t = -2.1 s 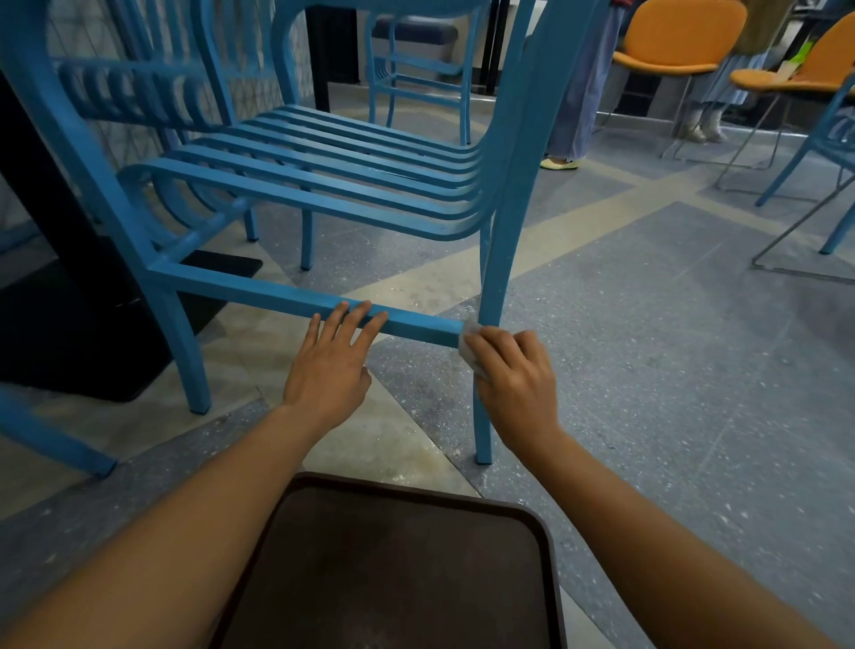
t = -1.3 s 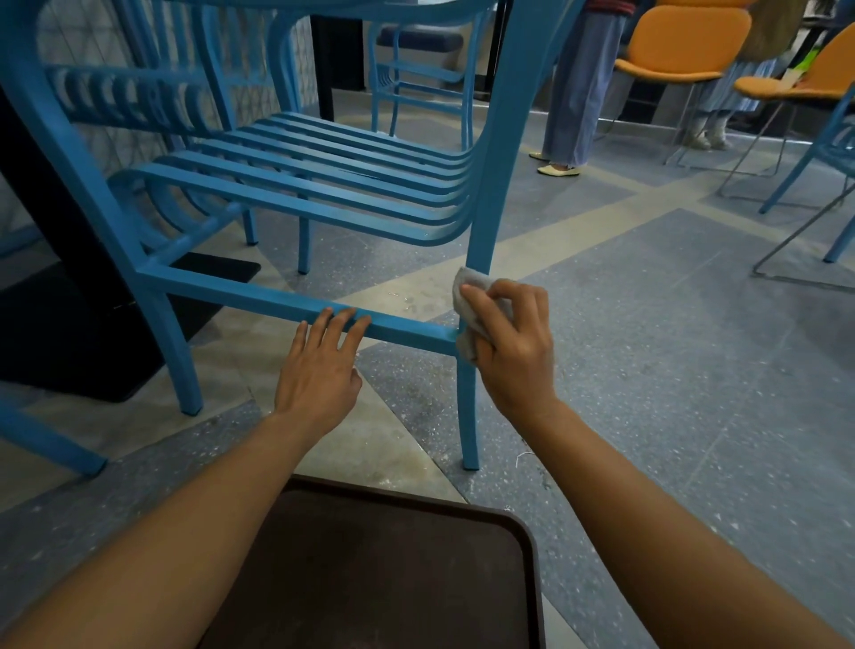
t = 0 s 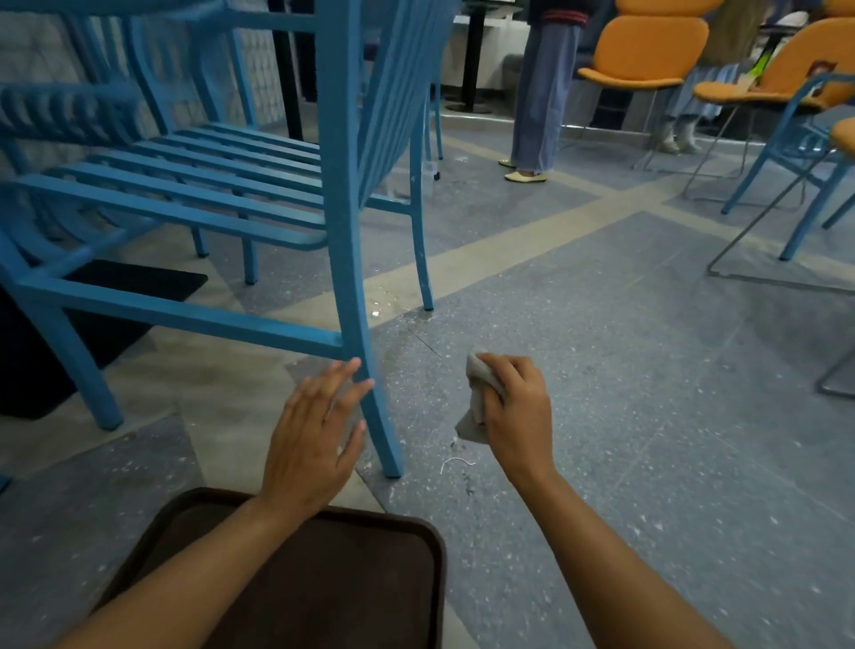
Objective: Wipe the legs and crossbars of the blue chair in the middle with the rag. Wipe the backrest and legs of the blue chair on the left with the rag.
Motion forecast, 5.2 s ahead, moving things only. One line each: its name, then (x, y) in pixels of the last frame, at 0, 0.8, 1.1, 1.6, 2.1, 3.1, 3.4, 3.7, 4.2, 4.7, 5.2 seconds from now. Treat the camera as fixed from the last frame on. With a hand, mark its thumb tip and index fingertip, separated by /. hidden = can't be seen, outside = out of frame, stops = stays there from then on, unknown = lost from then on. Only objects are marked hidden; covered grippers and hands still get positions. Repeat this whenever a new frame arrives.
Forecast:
small gray rag: (477, 396) (612, 294) (581, 274) (625, 197) (653, 80) (481, 74) (464, 42) (445, 14) (438, 33) (433, 49) (450, 46)
left hand: (362, 418)/(366, 372) (460, 334)/(433, 293) (470, 311)/(434, 283) (498, 267)/(446, 264) (568, 153)/(526, 163) (482, 103)/(462, 111) (463, 62)/(447, 61) (450, 33)/(428, 35) (448, 44)/(440, 54) (453, 36)/(430, 59) (444, 51)/(423, 56)
right hand: (484, 375)/(476, 355) (612, 259)/(588, 257) (578, 245)/(557, 241) (612, 202)/(601, 171) (638, 74)/(627, 71) (472, 66)/(460, 66) (458, 35)/(448, 30) (444, 10)/outside (438, 24)/outside (430, 42)/(429, 26) (455, 46)/(443, 39)

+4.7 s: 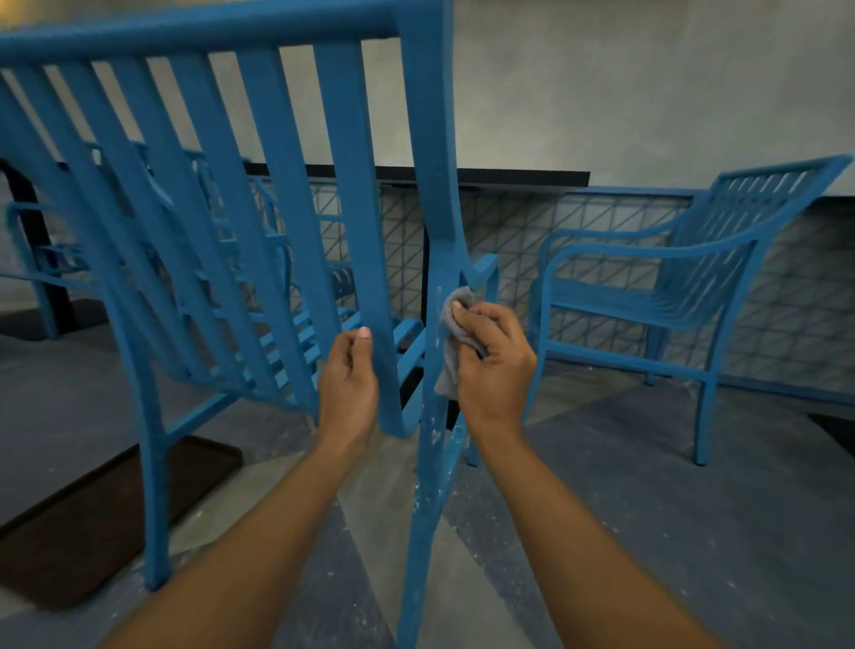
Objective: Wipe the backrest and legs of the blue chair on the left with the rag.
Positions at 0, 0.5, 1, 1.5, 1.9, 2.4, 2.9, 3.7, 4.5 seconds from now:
small gray rag: (456, 340) (466, 347) (423, 302) (434, 335) (442, 352) (496, 383) (448, 392) (431, 388) (430, 419)
left hand: (366, 323)/(385, 341) (360, 335)/(384, 334) (361, 345)/(385, 356) (363, 345)/(384, 355) (369, 352)/(383, 351) (364, 364)/(384, 370) (359, 362)/(381, 367) (361, 366)/(383, 365) (357, 380)/(378, 374)
right hand: (462, 329)/(454, 306) (469, 352)/(455, 332) (442, 323)/(432, 291) (454, 352)/(443, 334) (462, 374)/(451, 356) (508, 364)/(497, 341) (462, 363)/(459, 339) (439, 394)/(432, 372) (450, 453)/(437, 434)

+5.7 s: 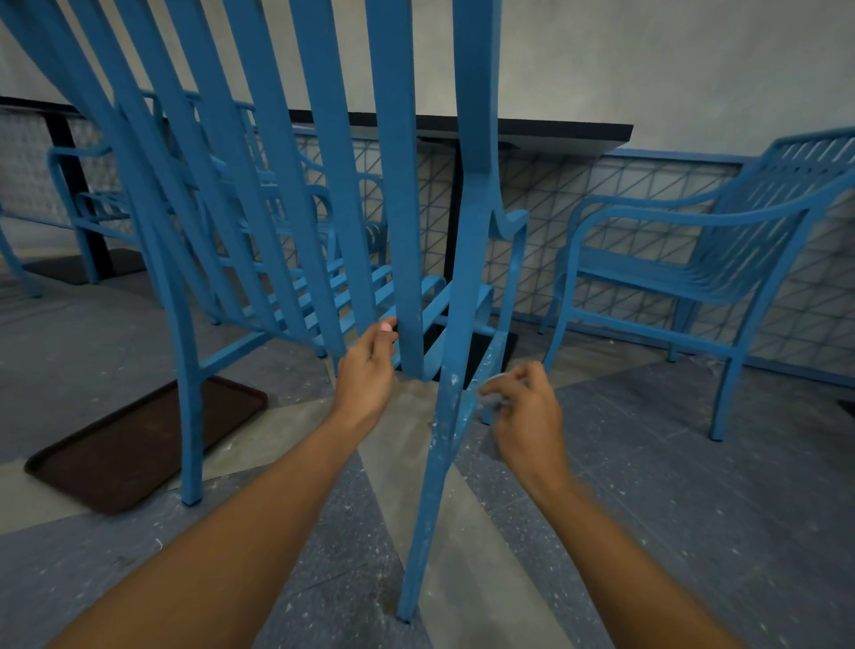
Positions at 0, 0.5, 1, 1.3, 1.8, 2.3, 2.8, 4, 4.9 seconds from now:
small gray rag: (490, 399) (466, 406) (455, 439) (467, 451) (437, 365) (440, 401) (482, 456) (442, 513) (433, 442)
left hand: (385, 321)/(396, 312) (384, 337)/(393, 334) (387, 350)/(399, 348) (380, 356)/(389, 350) (384, 364)/(396, 361) (385, 366)/(398, 367) (394, 370)/(405, 364) (385, 390)/(396, 385) (382, 412)/(396, 421)
right hand: (499, 395)/(482, 391) (474, 382)/(470, 354) (464, 428)/(462, 400) (487, 440)/(471, 410) (451, 403)/(441, 363) (451, 433)/(441, 405) (499, 442)/(474, 425) (452, 489)/(441, 477) (447, 469)/(433, 442)

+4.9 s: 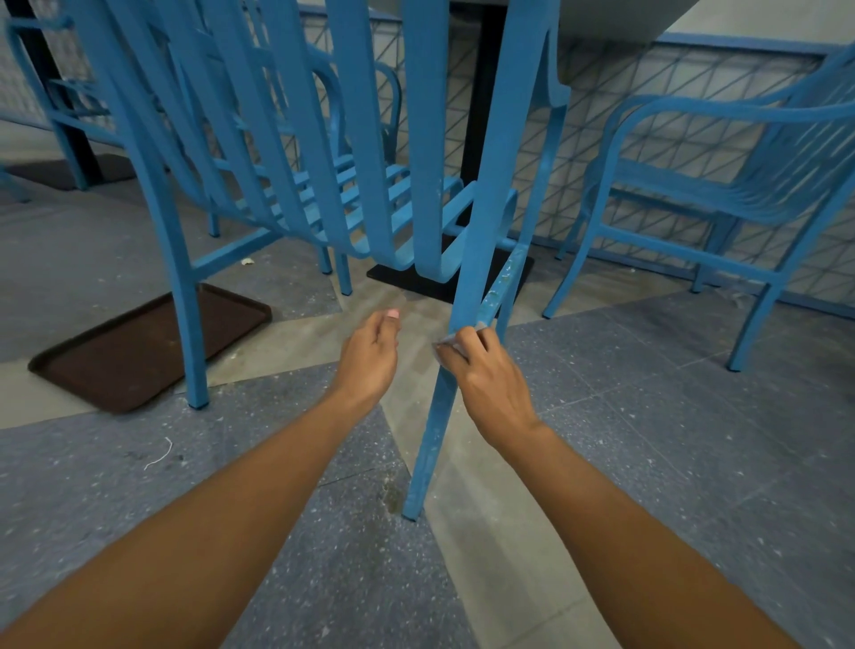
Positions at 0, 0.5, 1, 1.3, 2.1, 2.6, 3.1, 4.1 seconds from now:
small gray rag: (448, 347) (481, 419) (461, 380) (448, 411) (438, 368) (435, 418) (469, 470) (434, 424)
left hand: (392, 310)/(408, 321) (389, 313)/(398, 312) (380, 318)/(391, 319) (386, 321)/(399, 322) (385, 340)/(395, 339) (395, 343)/(407, 343) (397, 356)/(408, 355) (396, 371)/(408, 370)
right hand: (461, 375)/(447, 346) (499, 403)/(475, 391) (466, 382)/(463, 359) (456, 405)/(452, 393) (419, 372)/(424, 396) (448, 424)/(434, 412) (481, 450)/(469, 439) (433, 432)/(429, 410)

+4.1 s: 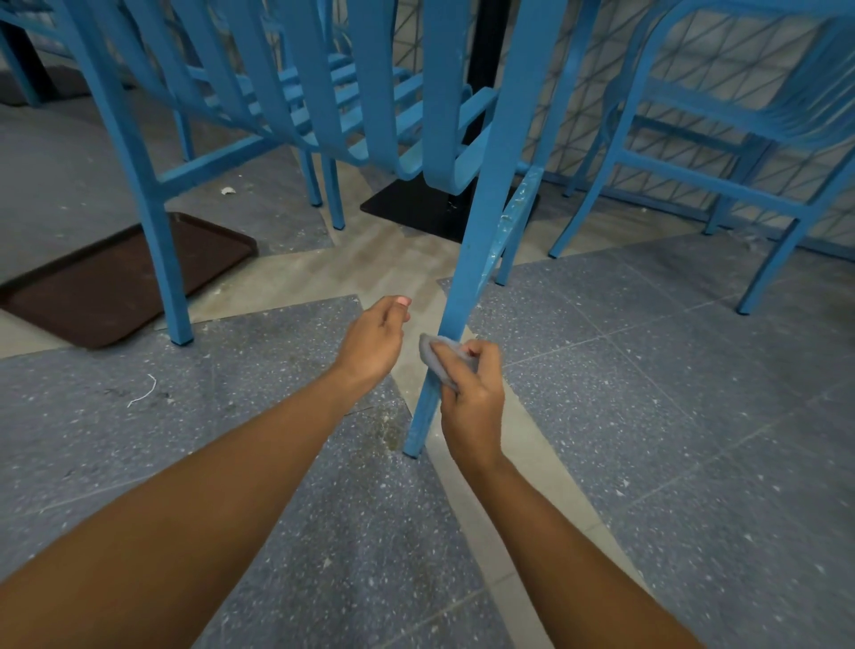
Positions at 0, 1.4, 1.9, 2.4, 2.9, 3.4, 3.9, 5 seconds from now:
small gray rag: (442, 357) (457, 421) (446, 393) (419, 450) (441, 455) (418, 386) (448, 431) (414, 436)
left hand: (400, 298)/(412, 299) (390, 311)/(401, 312) (392, 319)/(402, 321) (374, 322)/(385, 323) (384, 327)/(394, 328) (373, 330)/(384, 335) (364, 338)/(375, 337) (373, 349)/(382, 347)
right hand: (441, 365)/(436, 342) (455, 414)/(460, 415) (448, 395)/(446, 375) (427, 426)/(429, 425) (462, 443)/(440, 436) (422, 410)/(418, 383) (406, 456)/(406, 433) (423, 449)/(413, 428)

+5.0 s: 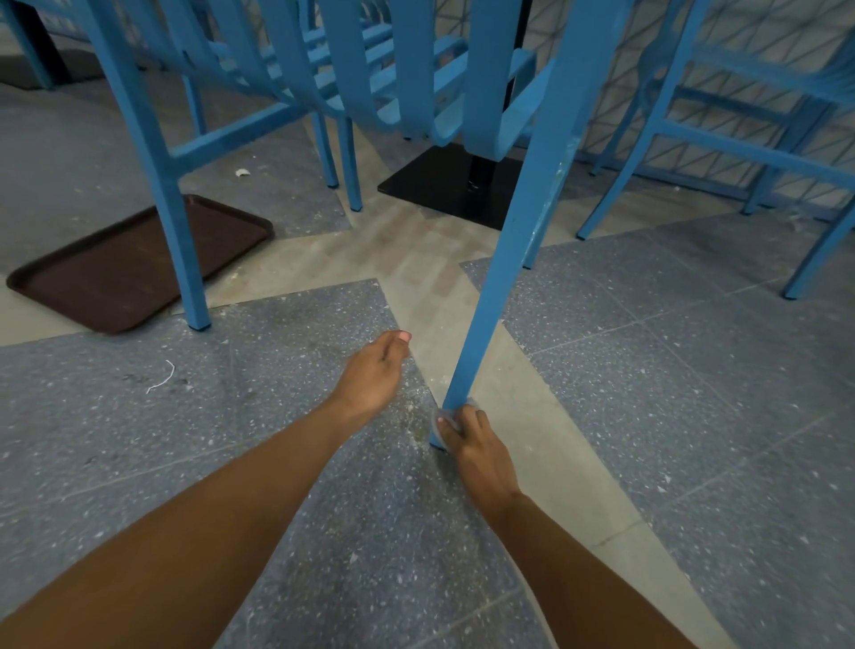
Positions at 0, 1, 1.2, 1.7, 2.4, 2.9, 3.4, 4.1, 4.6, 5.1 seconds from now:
small gray rag: (442, 427) (498, 400) (466, 387) (453, 436) (508, 419) (635, 307) (585, 211) (498, 254) (514, 257) (521, 270)
left hand: (401, 334)/(409, 332) (401, 335)/(408, 334) (411, 332)/(420, 335) (401, 343)/(410, 341) (470, 331)/(467, 317) (531, 262)/(503, 248) (497, 251)/(473, 215) (528, 240)/(536, 197) (494, 260)/(502, 221) (473, 275)/(488, 235)
right hand: (452, 441)/(441, 419) (521, 390)/(513, 363) (474, 373)/(483, 345) (452, 412)/(447, 423) (520, 401)/(518, 385) (656, 289)/(638, 268) (595, 201)/(579, 176) (518, 268)/(476, 260) (525, 275)/(497, 261) (518, 272)/(511, 270)

